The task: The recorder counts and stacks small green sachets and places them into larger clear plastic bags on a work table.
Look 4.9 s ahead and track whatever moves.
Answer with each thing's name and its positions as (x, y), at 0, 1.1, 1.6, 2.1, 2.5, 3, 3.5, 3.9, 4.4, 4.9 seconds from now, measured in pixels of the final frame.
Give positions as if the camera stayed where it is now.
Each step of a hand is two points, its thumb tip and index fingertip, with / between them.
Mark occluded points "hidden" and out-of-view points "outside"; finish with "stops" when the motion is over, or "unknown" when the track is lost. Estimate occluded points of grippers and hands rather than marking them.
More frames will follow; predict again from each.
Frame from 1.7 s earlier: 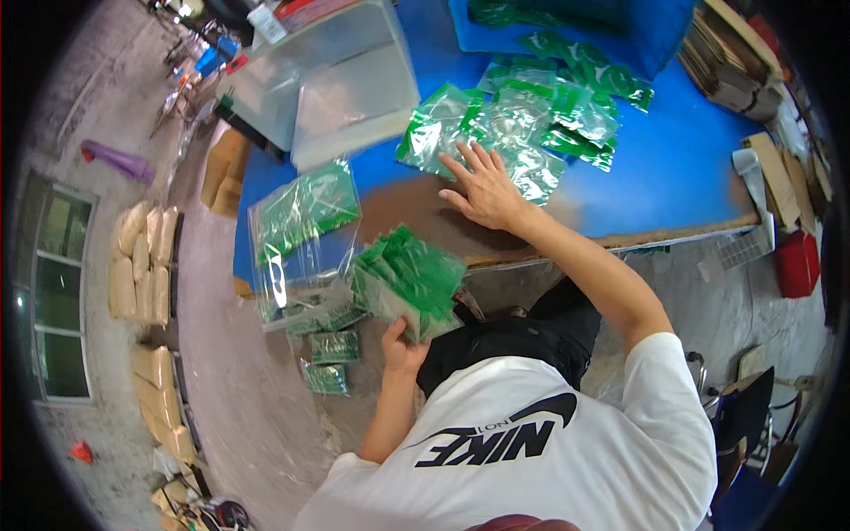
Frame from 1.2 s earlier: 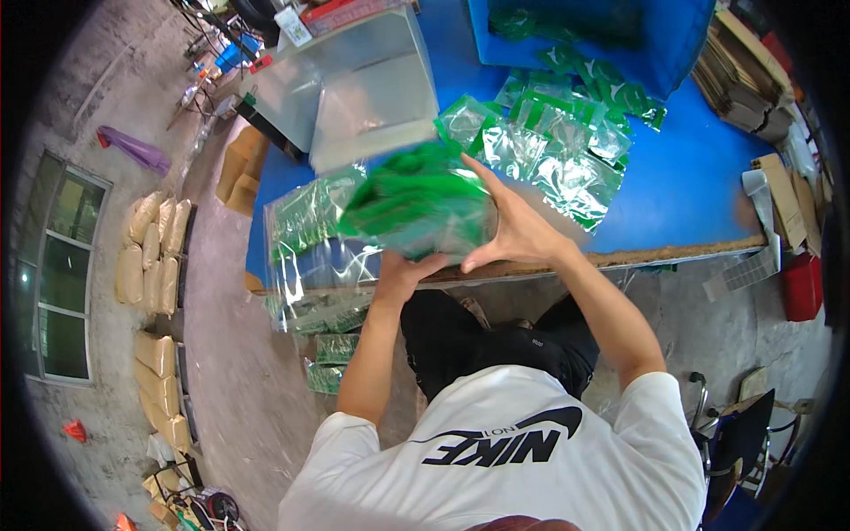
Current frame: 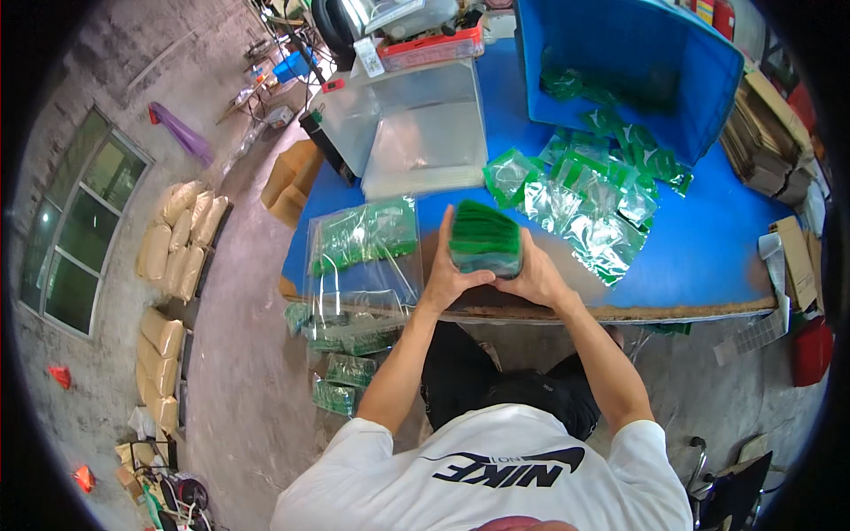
stack of green sachets: (485, 239) (490, 309) (510, 304) (517, 251) (513, 252) (424, 240) (411, 235) (424, 239) (425, 235) (432, 220)
large clear plastic bag: (364, 265) (364, 265) (364, 265) (365, 263) (373, 260) (404, 261) (433, 262) (444, 266) (448, 270) (443, 265)
left hand: (491, 267)/(446, 200) (475, 334)/(487, 281) (485, 309)/(475, 268) (346, 310)/(347, 276) (347, 287)/(346, 279) (451, 269)/(447, 266) (360, 232)/(363, 223) (364, 232)/(371, 213) (403, 263)/(396, 217) (434, 264)/(442, 226)
right hand: (492, 281)/(507, 223) (522, 299)/(462, 328) (515, 325)/(542, 264) (522, 279)/(561, 223) (512, 274)/(551, 212) (433, 240)/(442, 227) (414, 223)/(458, 217) (422, 247)/(460, 223) (440, 295)/(456, 255) (575, 197)/(597, 163)

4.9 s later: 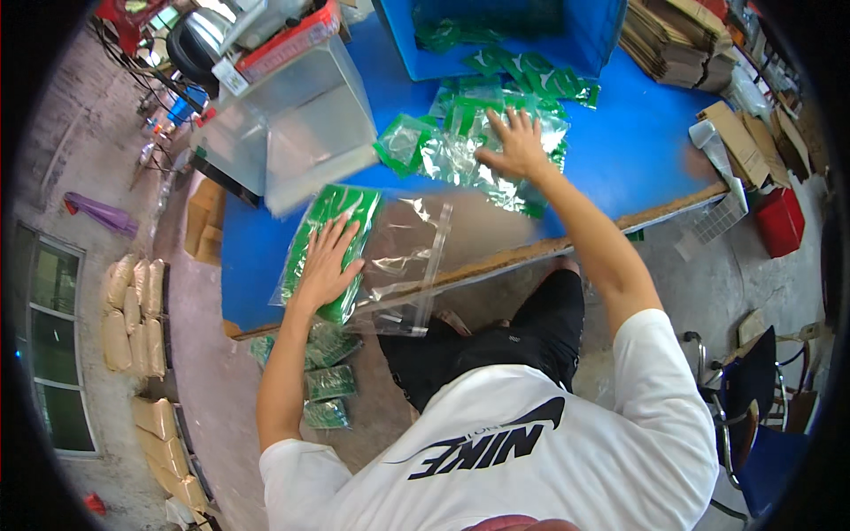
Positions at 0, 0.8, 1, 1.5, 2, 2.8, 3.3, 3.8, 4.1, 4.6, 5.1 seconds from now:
stack of green sachets: (341, 219) (285, 234) stops
large clear plastic bag: (365, 259) (296, 273) stops
fanned stack of green sachets: hidden (436, 286) (443, 299) (412, 288) (392, 296) (404, 301) (400, 304) (402, 311) (407, 298) (402, 338) (385, 305)
loose pile of green sachets: (489, 143) (465, 138) stops
small bunch of green sachets: hidden hidden hidden (398, 151) (398, 151) (398, 151) (398, 151) (398, 151) (401, 156) (428, 260) (435, 254)
left hand: (357, 262)/(351, 222) (447, 300)/(453, 294) (463, 317)/(457, 303) (429, 305)/(426, 294) (405, 314)/(401, 302) (421, 322)/(416, 302) (415, 320)/(411, 303) (421, 328)/(418, 310) (420, 322)/(419, 305) (416, 357)/(406, 335) (398, 331)/(387, 319)
right hand: (476, 147)/(490, 107) (487, 263)/(481, 232) (484, 253)/(479, 223) (482, 248)/(475, 230) (412, 266)/(409, 256) (410, 198)/(420, 173) (395, 190)/(395, 158) (420, 263)/(410, 251) (409, 194)/(403, 150) (475, 287)/(444, 263) (454, 266)/(437, 242)

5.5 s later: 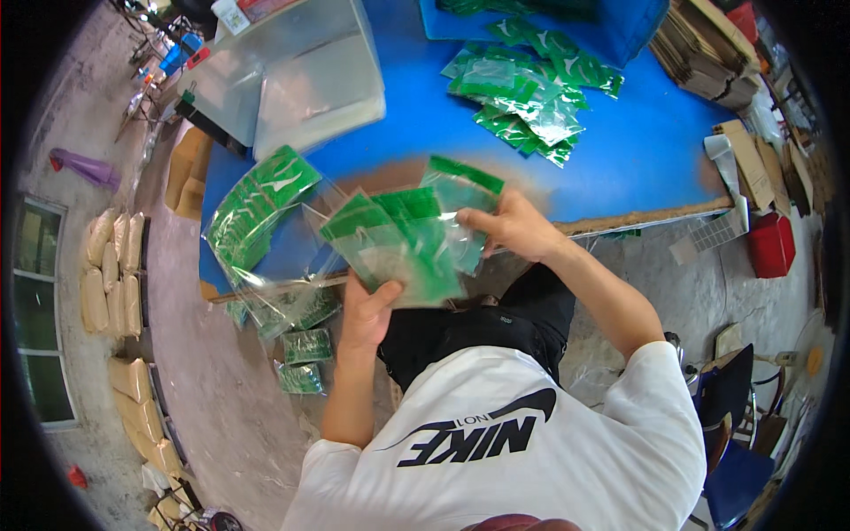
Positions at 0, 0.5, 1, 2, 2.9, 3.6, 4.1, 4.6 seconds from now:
fanned stack of green sachets: (393, 243) (422, 257) (407, 270) (373, 288) (398, 270) (401, 271) (399, 278) (378, 275)
loose pile of green sachets: (518, 97) (522, 100) (501, 119) (511, 115) (511, 115) (511, 107) (460, 124) (458, 139)
left hand: (394, 287)/(381, 249) (418, 296)/(423, 273) (413, 303)/(414, 281) (374, 318)/(389, 280) (404, 307)/(398, 281) (397, 310)/(406, 280) (391, 317)/(401, 287) (388, 309)/(390, 284)
right hand: (464, 220)/(456, 199) (492, 85)/(514, 64) (475, 177)/(481, 132) (427, 243)/(428, 229) (432, 182)/(444, 138) (521, 98)/(524, 74) (419, 146)/(436, 120) (424, 259)/(416, 230)

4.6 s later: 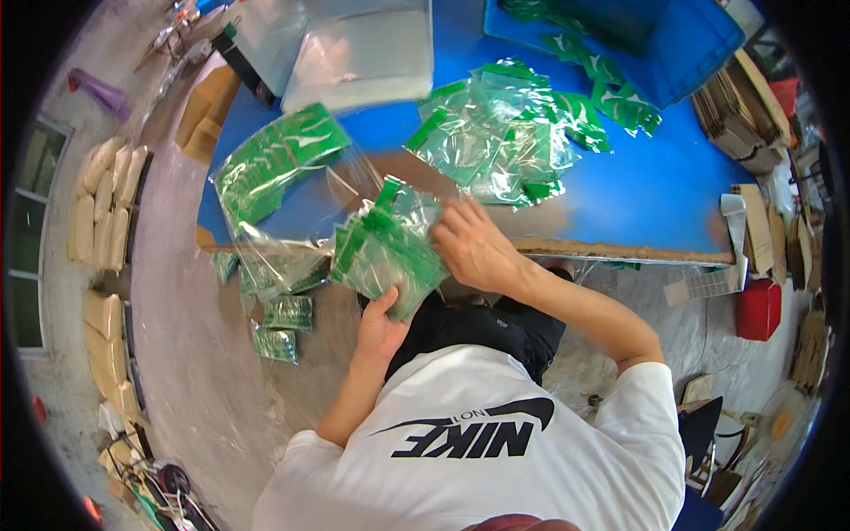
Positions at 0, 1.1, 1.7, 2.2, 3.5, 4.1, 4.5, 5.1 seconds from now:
fanned stack of green sachets: (386, 254) (393, 245) (398, 256) (394, 261) (394, 265) (439, 309) (457, 311) (421, 254)
loose pile of green sachets: (498, 135) (498, 131) (526, 125) stops
left hand: (391, 289)/(396, 264) (394, 280)/(400, 256) (390, 291)/(398, 264) (385, 305)/(389, 270) (395, 318)/(386, 279) (409, 336)/(416, 294) (417, 336)/(430, 282) (411, 287)/(415, 270)
right hand: (438, 246)/(436, 216) (451, 185)/(450, 154) (455, 253)/(452, 230) (485, 263)/(481, 239) (452, 245)/(459, 201) (484, 246)/(482, 206) (476, 293)/(462, 275) (529, 230)/(515, 193)

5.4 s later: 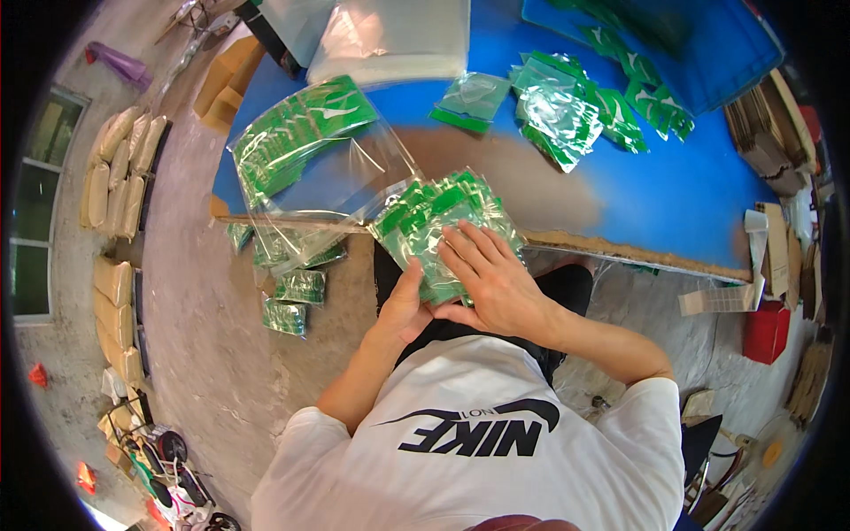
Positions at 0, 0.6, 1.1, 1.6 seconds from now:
fanned stack of green sachets: (445, 232) (430, 262) (428, 231) (432, 234)
loose pile of green sachets: (558, 109) (558, 109) (574, 102) (589, 103)
green and clear sachet: (470, 102) (439, 157) hidden hidden
left hand: (429, 259)/(439, 242) (400, 300)/(433, 276) (414, 265)/(423, 244) (413, 275)/(423, 253)
right hand: (447, 299)/(450, 248) (435, 174)/(448, 141) (509, 132)/(528, 108) (520, 137)/(529, 126)

